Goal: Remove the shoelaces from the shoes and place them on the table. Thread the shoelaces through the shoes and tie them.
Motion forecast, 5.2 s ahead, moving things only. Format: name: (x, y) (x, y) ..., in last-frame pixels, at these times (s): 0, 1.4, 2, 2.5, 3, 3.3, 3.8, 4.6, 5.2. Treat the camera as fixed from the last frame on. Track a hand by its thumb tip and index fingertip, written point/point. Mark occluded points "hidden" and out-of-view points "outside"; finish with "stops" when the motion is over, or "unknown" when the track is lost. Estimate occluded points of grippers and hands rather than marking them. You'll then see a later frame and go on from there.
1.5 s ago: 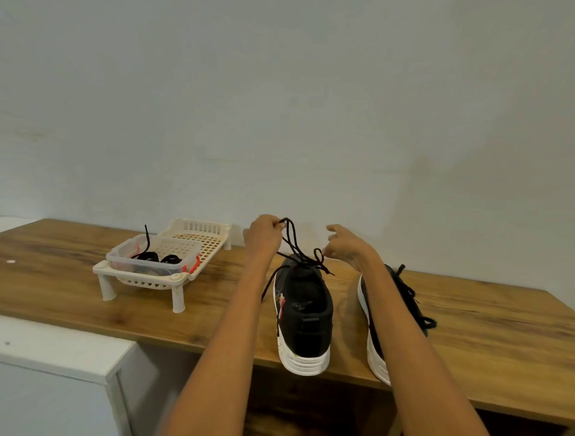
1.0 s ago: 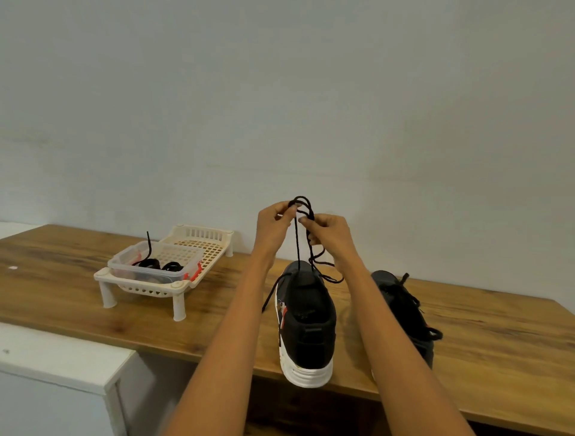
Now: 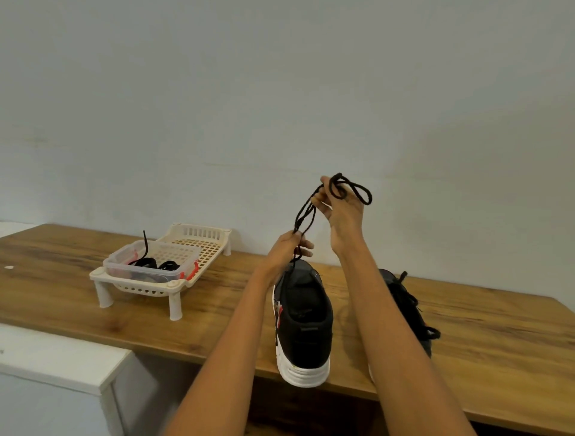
black sneaker with white sole: (303, 324) (303, 324) (303, 324) (303, 324) (303, 324) (303, 324) (276, 300) (274, 295) (274, 295)
black sneaker with white sole: (404, 319) (404, 319) (404, 319) (404, 319) (404, 319) (404, 319) (404, 319) (397, 338) (368, 324)
black shoelace: (325, 194) (316, 226) (489, 275) (513, 333) stops
black shoelace: (409, 298) (409, 298) (409, 298) (409, 298) (409, 298) (409, 298) (409, 298) (412, 302) (378, 280)
left hand: (298, 231)/(310, 242) (306, 209)/(318, 211) (479, 252)/(462, 256) (491, 283)/(485, 303) (416, 271)/(417, 254) (314, 287)/(295, 266) (262, 281)/(260, 277) (393, 282)/(394, 291) (361, 276)/(367, 275)
right hand: (323, 182)/(319, 182) (315, 224)/(304, 222) (495, 253)/(484, 265) (505, 308)/(511, 325) (445, 266)/(440, 267) (320, 277)/(328, 293) (295, 280)/(293, 276) (405, 284)/(413, 295) (372, 277)/(373, 279)

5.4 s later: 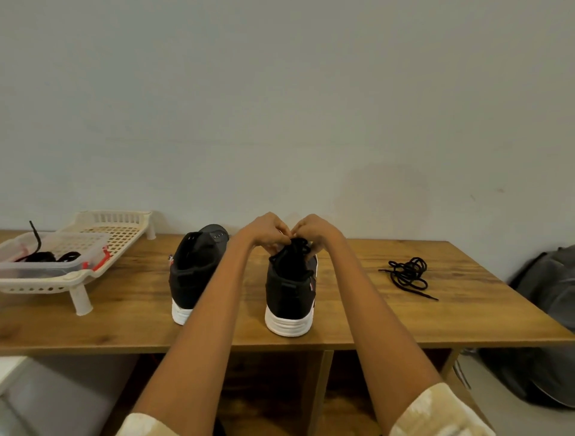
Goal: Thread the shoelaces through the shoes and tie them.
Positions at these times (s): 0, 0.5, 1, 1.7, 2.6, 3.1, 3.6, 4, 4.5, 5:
black shoelace: (296, 245) (292, 239) (299, 245) (292, 243) (305, 232) (300, 246) (302, 255) (299, 254) (302, 252) (295, 253)
left hand: (286, 241)/(290, 241) (285, 234)/(289, 236) (287, 238)/(291, 242) (287, 240)/(290, 240) (251, 205)/(251, 217) (265, 238)/(231, 221) (300, 246)/(294, 248) (294, 247)/(290, 249) (293, 248)/(292, 253) (288, 245)/(288, 252)
right hand: (295, 241)/(294, 242) (297, 238)/(298, 235) (305, 236)/(307, 242) (292, 235)/(297, 242) (356, 193)/(353, 203) (362, 222)/(350, 223) (310, 231)/(307, 235) (298, 247)/(299, 250) (302, 241)/(307, 249) (301, 245)/(304, 248)

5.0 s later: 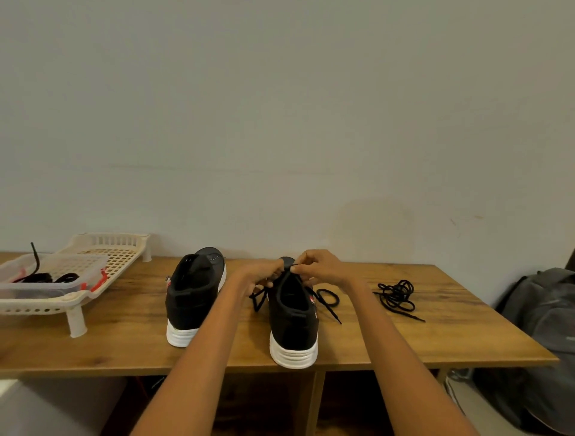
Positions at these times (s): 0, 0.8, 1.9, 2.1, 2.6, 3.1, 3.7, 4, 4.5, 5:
black shoelace: (287, 274) (314, 269) (287, 260) (283, 271) (298, 275) (292, 272) (287, 259) (291, 255) (287, 244) (274, 233)
left hand: (281, 267)/(281, 273) (281, 266)/(279, 273) (233, 208)/(234, 212) (224, 207)/(219, 219) (292, 269)/(296, 267) (285, 267)/(286, 271) (292, 264)/(292, 263) (293, 247)/(296, 249) (301, 258)/(304, 261) (283, 223)/(279, 226)
right hand: (293, 266)/(296, 270) (372, 218)/(368, 223) (350, 274)/(347, 280) (342, 278)/(339, 285) (306, 257)/(298, 258) (293, 269)/(294, 267) (289, 244)/(295, 251) (292, 237)/(290, 245) (285, 216)/(287, 222) (286, 262)/(287, 261)

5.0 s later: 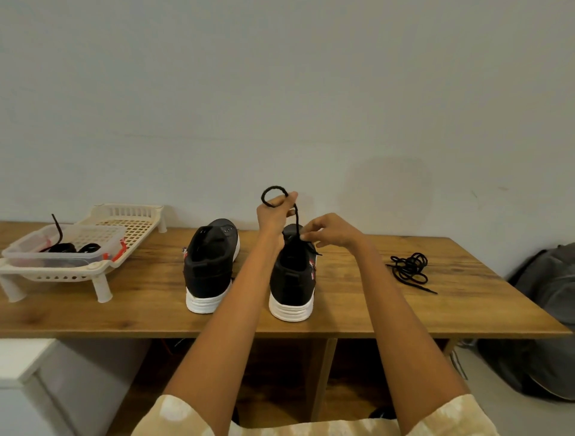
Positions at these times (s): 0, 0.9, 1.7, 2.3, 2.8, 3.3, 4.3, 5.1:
black shoelace: (287, 205) (287, 214) (284, 238) (300, 234) (296, 241) (291, 243) (312, 225) (290, 249)
left hand: (296, 196)/(292, 199) (300, 226)/(303, 230) (277, 235)/(251, 221) (306, 236)/(304, 239) (314, 220)/(309, 224) (305, 227)/(307, 240) (307, 236)/(304, 240) (297, 236)/(291, 239)
right hand: (300, 234)/(300, 233) (292, 204)/(299, 211) (308, 237)/(306, 235) (307, 230)/(312, 240) (301, 240)/(304, 244) (306, 211)/(307, 220) (326, 186)/(322, 188) (299, 240)/(305, 241)

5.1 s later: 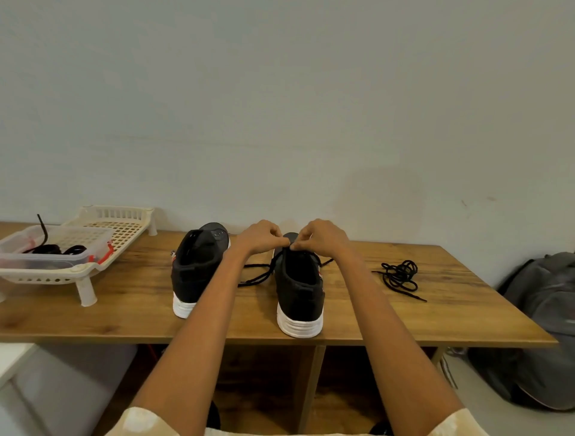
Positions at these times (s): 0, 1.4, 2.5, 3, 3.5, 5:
black shoelace: (280, 254) (306, 245) (294, 250) (313, 241) (299, 234) (304, 250)
left hand: (288, 242)/(282, 245) (281, 242)/(285, 242) (284, 242)/(274, 247) (284, 241)/(273, 244) (300, 221)/(298, 222) (286, 238)/(289, 236)
right hand: (290, 246)/(296, 247) (311, 228)/(313, 238) (290, 246)/(291, 243) (317, 211)/(317, 215) (295, 232)/(290, 228) (296, 236)/(296, 241)

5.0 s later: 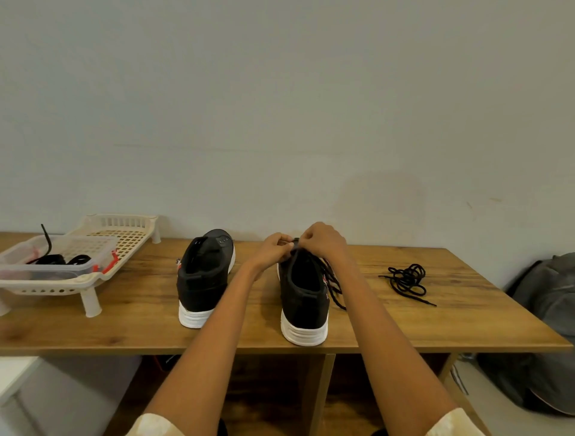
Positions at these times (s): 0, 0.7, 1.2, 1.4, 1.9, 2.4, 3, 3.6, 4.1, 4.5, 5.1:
black shoelace: (310, 255) (307, 252) (295, 237) (290, 236) (293, 223) (286, 226) (289, 232) (291, 234) (299, 230) (286, 254) (298, 254)
left hand: (291, 243)/(295, 242) (297, 233)/(302, 236) (299, 237)/(302, 240) (291, 220)/(291, 224) (302, 239)/(305, 242) (288, 215)/(291, 217) (282, 219)/(282, 219) (279, 220)/(282, 219) (300, 244)/(300, 247) (268, 233)/(276, 240) (272, 225)/(259, 234)
right hand: (302, 241)/(301, 247) (297, 245)/(301, 251) (290, 218)/(291, 224) (289, 239)/(293, 250) (295, 200)/(296, 203) (304, 248)/(305, 249) (318, 246)/(316, 242) (294, 243)/(302, 253) (285, 211)/(291, 221) (307, 247)/(299, 243) (313, 255)/(308, 247)

